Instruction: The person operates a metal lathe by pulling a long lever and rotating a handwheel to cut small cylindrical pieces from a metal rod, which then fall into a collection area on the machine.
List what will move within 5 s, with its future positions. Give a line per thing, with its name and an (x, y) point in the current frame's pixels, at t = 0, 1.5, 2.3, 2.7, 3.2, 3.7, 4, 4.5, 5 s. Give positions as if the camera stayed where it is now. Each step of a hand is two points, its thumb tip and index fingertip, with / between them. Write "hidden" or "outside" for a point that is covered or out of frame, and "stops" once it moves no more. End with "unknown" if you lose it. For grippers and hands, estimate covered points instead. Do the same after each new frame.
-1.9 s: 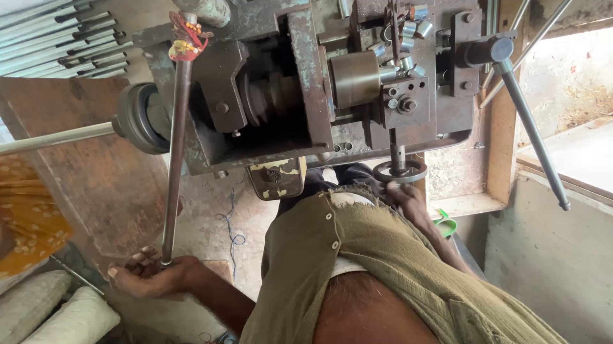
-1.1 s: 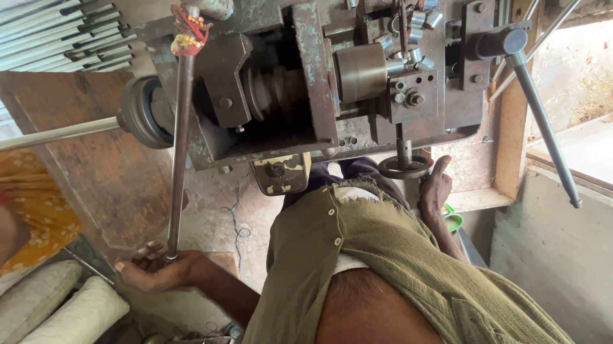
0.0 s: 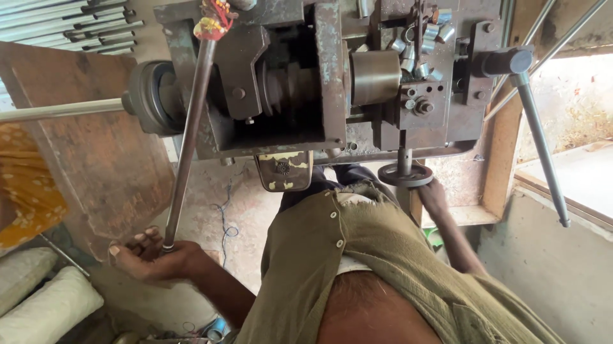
left hand: (140, 242)/(112, 246) (111, 259)/(117, 241) (113, 262)/(116, 241) (136, 256)/(119, 248) (113, 261)/(121, 242) (127, 249)/(106, 246) (114, 258)/(119, 243) (146, 237)/(120, 256) (149, 232)/(121, 250)
right hand: (414, 174)/(410, 172) (445, 166)/(413, 181) (371, 175)/(371, 178) (381, 182)/(376, 180) (395, 185)/(391, 175) (428, 170)/(409, 173) (449, 166)/(417, 169) (442, 163)/(417, 170) (418, 186)/(408, 184)

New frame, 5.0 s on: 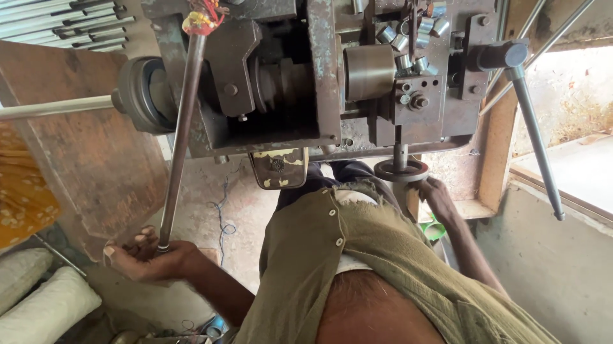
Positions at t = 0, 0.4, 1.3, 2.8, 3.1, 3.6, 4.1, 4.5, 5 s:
left hand: (141, 232)/(112, 251) (151, 246)/(131, 244) (111, 259)/(107, 241) (160, 243)/(125, 263) (138, 233)/(106, 253) (141, 241)/(115, 252) (130, 237)/(103, 253) (136, 236)/(106, 251) (132, 234)/(106, 243)
right hand: (414, 182)/(404, 180) (392, 166)/(385, 163) (437, 163)/(412, 163) (385, 169)/(377, 166) (372, 179)/(372, 176) (415, 169)/(397, 178) (442, 161)/(411, 167) (436, 163)/(411, 169) (409, 181)/(400, 179)

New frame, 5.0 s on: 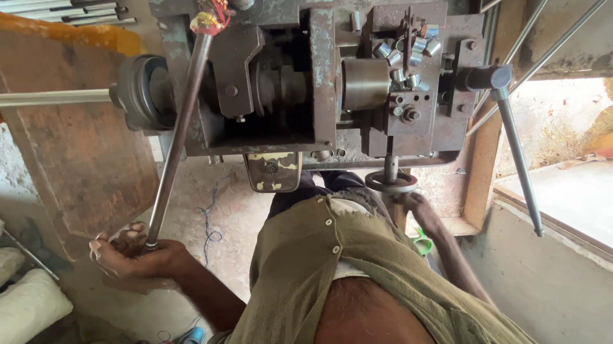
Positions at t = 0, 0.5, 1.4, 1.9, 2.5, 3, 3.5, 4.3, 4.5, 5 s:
left hand: (122, 233)/(94, 240) (136, 236)/(105, 249) (117, 239)/(89, 251) (122, 238)/(94, 250) (125, 242)/(97, 251) (96, 257)/(92, 240) (89, 257)/(99, 239) (125, 235)/(93, 249) (131, 232)/(97, 250) (146, 235)/(110, 257)
right hand: (399, 196)/(390, 193) (365, 189)/(371, 187) (432, 177)/(400, 195) (424, 180)/(402, 183) (374, 199)/(368, 187) (371, 196)/(369, 186) (415, 183)/(394, 187) (414, 180)/(395, 188) (361, 185)/(360, 186) (366, 191)/(362, 181)

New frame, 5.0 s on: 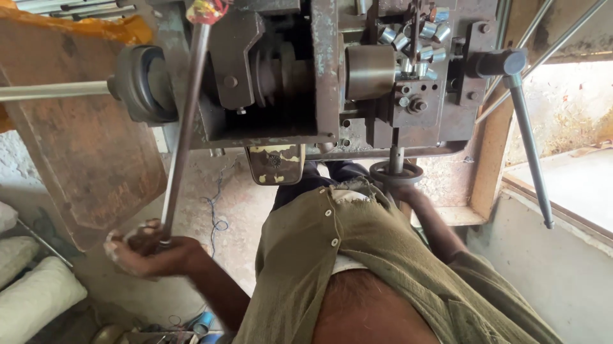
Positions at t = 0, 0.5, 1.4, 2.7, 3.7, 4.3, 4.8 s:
left hand: (149, 227)/(114, 248) (126, 220)/(95, 232) (111, 243)/(76, 250) (137, 228)/(107, 249) (132, 227)/(103, 235) (124, 230)/(103, 232) (138, 231)/(106, 242)
right hand: (371, 181)/(368, 170) (399, 189)/(393, 182) (443, 165)/(410, 176) (387, 174)/(380, 173) (443, 166)/(411, 178) (388, 179)/(386, 178) (388, 191)/(379, 179)

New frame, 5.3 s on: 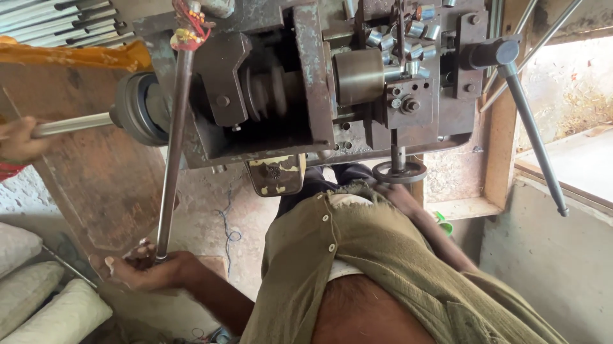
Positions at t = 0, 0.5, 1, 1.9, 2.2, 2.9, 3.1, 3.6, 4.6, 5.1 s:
left hand: (133, 248)/(105, 258) (123, 261)/(114, 250) (128, 252)/(114, 248) (116, 262)/(101, 245) (133, 252)/(108, 259) (129, 249)/(105, 258) (111, 260)/(103, 247) (120, 254)/(104, 249) (144, 246)/(112, 261) (138, 245)/(110, 256)
right hand: (371, 182)/(370, 177) (405, 173)/(396, 172) (446, 160)/(417, 181) (395, 167)/(392, 165) (373, 180)/(373, 175) (389, 175)/(386, 168) (390, 181)/(383, 178) (443, 162)/(412, 166) (391, 190)/(383, 179) (373, 184)/(367, 177)

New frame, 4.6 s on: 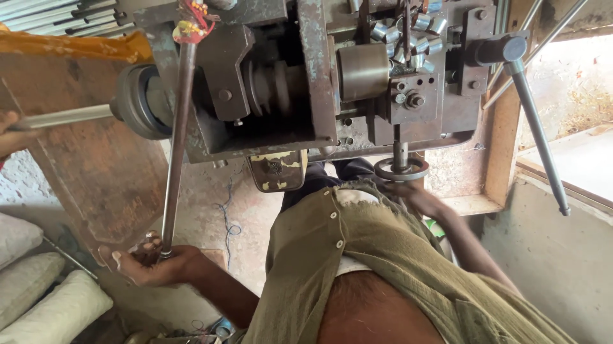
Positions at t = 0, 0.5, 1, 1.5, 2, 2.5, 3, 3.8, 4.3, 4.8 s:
left hand: (149, 241)/(118, 255) (143, 240)/(116, 250) (138, 242)/(111, 251) (126, 247)/(115, 239) (126, 252)/(118, 237) (145, 237)/(118, 251) (144, 237)/(110, 255) (133, 245)/(110, 248) (129, 246)/(118, 240) (139, 235)/(116, 243)
right hand: (396, 188)/(388, 176) (378, 181)/(372, 175) (404, 171)/(390, 172) (449, 159)/(419, 169) (402, 171)/(392, 182) (393, 185)/(387, 180) (383, 182)/(379, 173) (446, 161)/(416, 163) (452, 155)/(415, 168) (370, 168)/(370, 175)

